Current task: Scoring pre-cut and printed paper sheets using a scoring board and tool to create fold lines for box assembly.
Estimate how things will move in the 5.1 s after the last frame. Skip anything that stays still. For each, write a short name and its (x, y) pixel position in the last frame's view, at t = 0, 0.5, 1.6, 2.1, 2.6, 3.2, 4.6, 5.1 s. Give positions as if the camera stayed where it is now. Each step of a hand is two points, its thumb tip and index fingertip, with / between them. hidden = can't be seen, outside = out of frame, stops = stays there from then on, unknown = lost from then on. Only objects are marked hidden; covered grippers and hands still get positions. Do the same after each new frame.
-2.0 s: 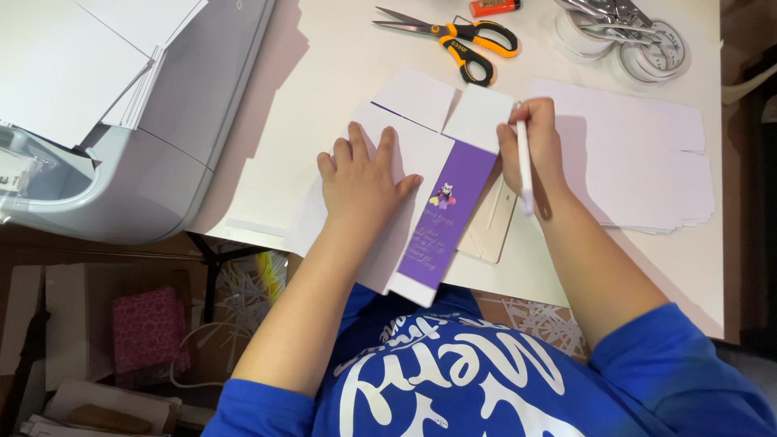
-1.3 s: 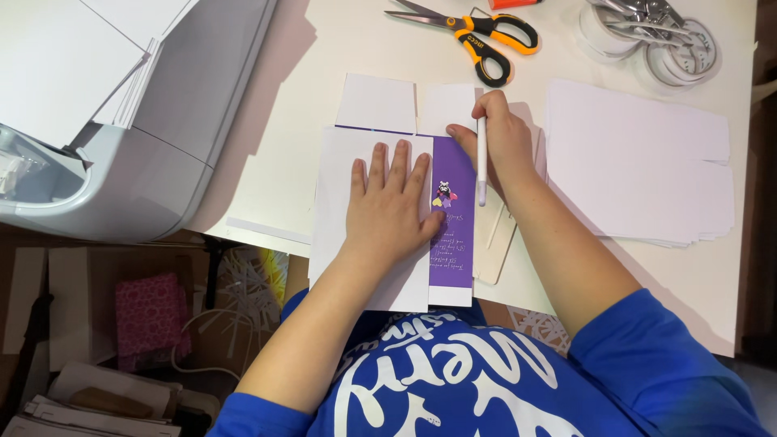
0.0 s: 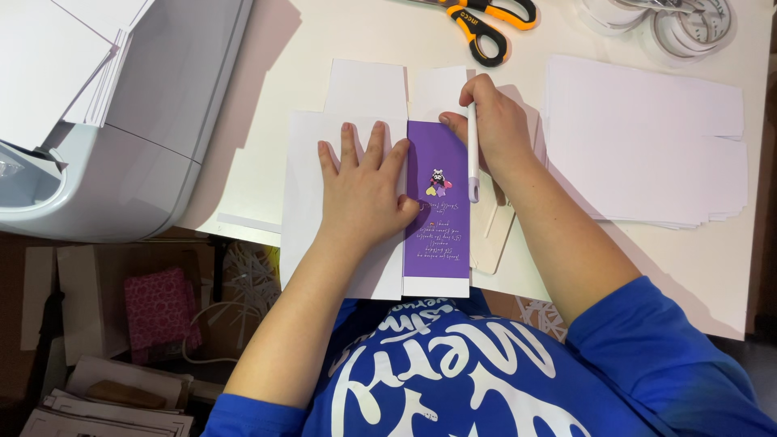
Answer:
white scoring stylus: (472, 146) (475, 164) (466, 145) (478, 140) (472, 143) stops
left hand: (412, 208)/(405, 148) (390, 192)/(403, 148) (400, 178)/(398, 138) (403, 173)/(395, 132) (406, 174)/(393, 128) stops
right hand: (449, 125)/(470, 111) (451, 149)/(474, 125) (459, 121)/(471, 113) (452, 123)/(477, 109) (452, 118)/(473, 113) (453, 118)/(471, 111) stops

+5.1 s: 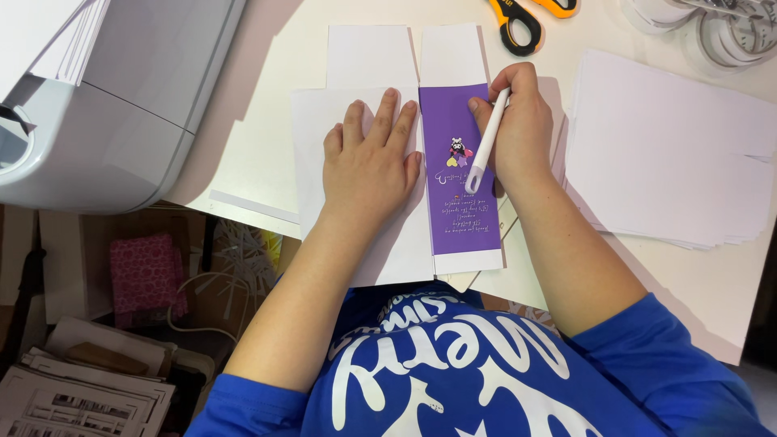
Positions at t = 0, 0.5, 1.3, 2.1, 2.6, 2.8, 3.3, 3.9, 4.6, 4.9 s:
white scoring stylus: (488, 137) (511, 137) (540, 237) (533, 238) (564, 298) (570, 297) (544, 301) (542, 302) stops
left hand: (419, 160)/(410, 110) (419, 160)/(409, 110) (423, 160)/(412, 109) (441, 246)/(426, 130) unknown
right hand: (480, 111)/(499, 103) (476, 116)/(505, 112) (487, 216)/(513, 197) (480, 228)/(513, 194) (496, 271)/(521, 262) (498, 269)/(522, 260) (492, 274)/(512, 262) (490, 273)/(511, 261) (485, 270)/(509, 261) (483, 272)/(509, 262)

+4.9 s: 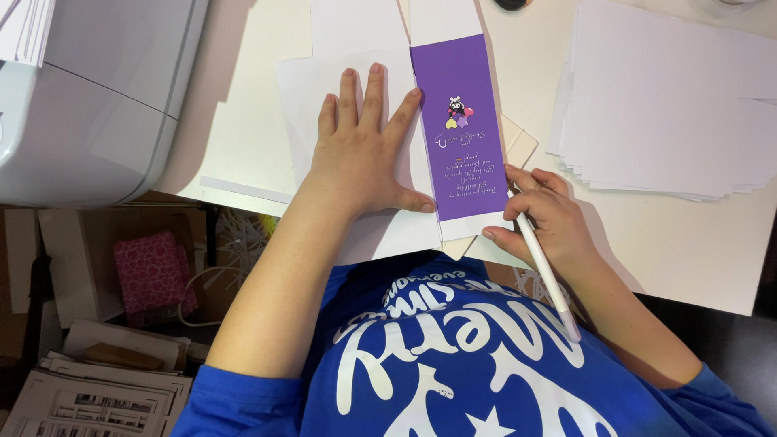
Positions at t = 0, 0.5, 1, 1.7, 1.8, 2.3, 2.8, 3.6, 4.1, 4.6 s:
white scoring stylus: (544, 265) (564, 259) (543, 261) (475, 81) (475, 83) (484, 78) (490, 79) (486, 81) (482, 82) (476, 86)
right hand: (487, 240)/(513, 228) (512, 236)/(515, 230) (488, 233)/(516, 227) (462, 51)/(489, 44) (464, 54)/(489, 47) (470, 45)/(497, 41) (474, 50)/(498, 39) (470, 47)/(492, 41) (475, 45)/(491, 43) (477, 45)/(490, 42)

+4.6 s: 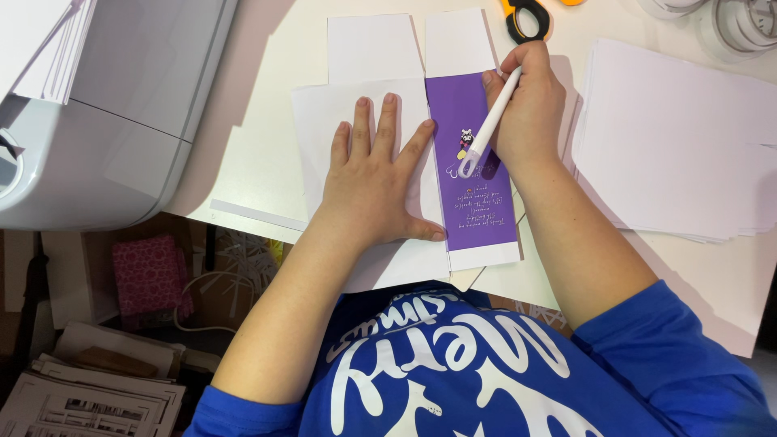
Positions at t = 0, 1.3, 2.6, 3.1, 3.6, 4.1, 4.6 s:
white scoring stylus: (492, 121) (490, 119) (598, 173) (496, 73) (470, 68) (465, 74) (513, 153)
left hand: (448, 245)/(432, 125) (447, 245)/(434, 126) (445, 245)/(424, 122) (450, 189)/(406, 118) (436, 175)/(388, 103) stops
right hand: (494, 82)/(508, 81) (495, 84)/(507, 81) (564, 120)/(562, 123) (424, 72)/(433, 75) (407, 77)/(419, 81) (409, 82)/(419, 89) (450, 155)/(460, 164)

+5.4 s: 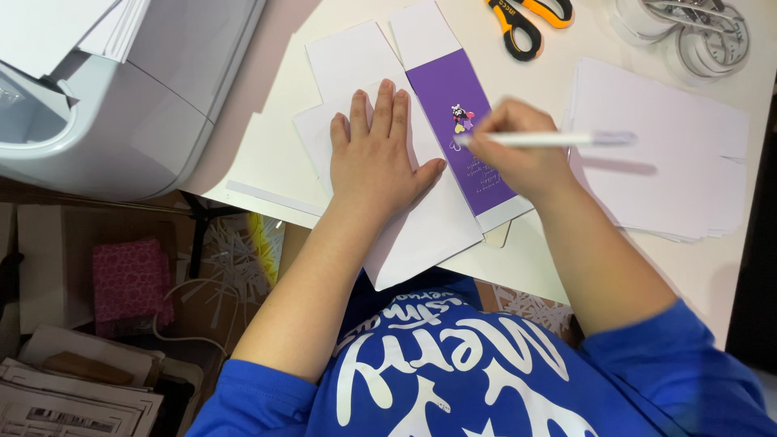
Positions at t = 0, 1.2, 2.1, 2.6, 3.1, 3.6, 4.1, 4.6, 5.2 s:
white scoring stylus: (546, 138) (545, 228) (607, 168) (601, 181) (514, 233) (466, 251) (558, 291) (623, 239) (632, 234)
purple and white box sheet: (439, 124) (439, 124) (439, 124) (475, 110) (444, 112) (436, 142) (565, 120) (649, 151) (670, 154)
white rectangular guide card: (387, 177) (387, 177) (387, 177) (415, 171) (385, 276) (378, 254) (378, 210) (454, 181) (450, 170)
left hand: (444, 165)/(399, 97) (446, 164)/(400, 104) (478, 264)/(468, 181) (476, 222)/(497, 151) (342, 161)/(404, 100) (350, 147)/(382, 135) (362, 161)/(383, 121) (367, 162)/(381, 114) (363, 147)/(331, 86)
right hand: (468, 145)/(484, 151) (487, 221)/(496, 228) (542, 152)/(539, 152) (546, 136)/(538, 135) (470, 200)/(497, 171) (432, 237)/(441, 216) (537, 243)/(532, 258) (629, 202)/(633, 204) (626, 237)/(633, 215)

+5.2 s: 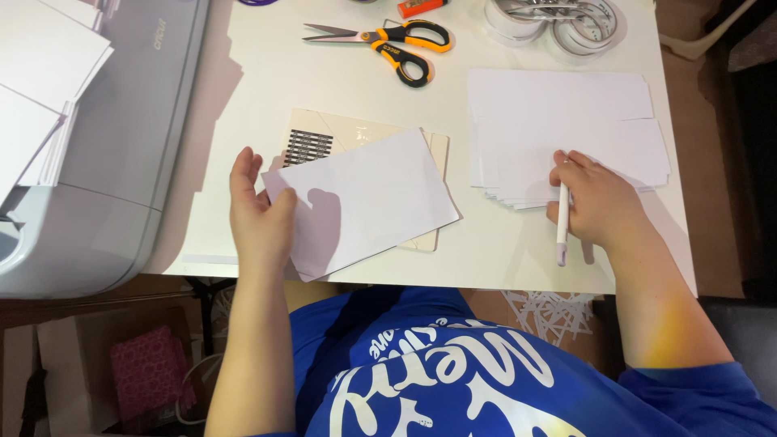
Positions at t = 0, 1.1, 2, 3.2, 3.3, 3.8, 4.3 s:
white scoring stylus: (563, 212) (125, 102) (308, 34) (479, 115) (485, 122) (477, 133) (442, 172)
white rectangular guide card: (361, 202) (288, 230) (288, 230) hidden hidden (274, 188) (256, 173)
white die-cut box sheet: (36, 97) outside (111, 111) (360, 177) (369, 164) (384, 170) (364, 192)
left hand: (284, 201)/(247, 159) (133, 188)/(112, 156) (299, 212)/(292, 188) (298, 187)/(286, 176) (301, 183)/(297, 171) (305, 222)/(290, 194) (262, 201)/(271, 176)
right hand: (558, 216)/(559, 194) (94, 91)/(119, 72) (282, 56)/(287, 25) (430, 138)/(446, 121) (443, 138)/(461, 119) (444, 143)/(462, 129) (427, 180)/(440, 159)

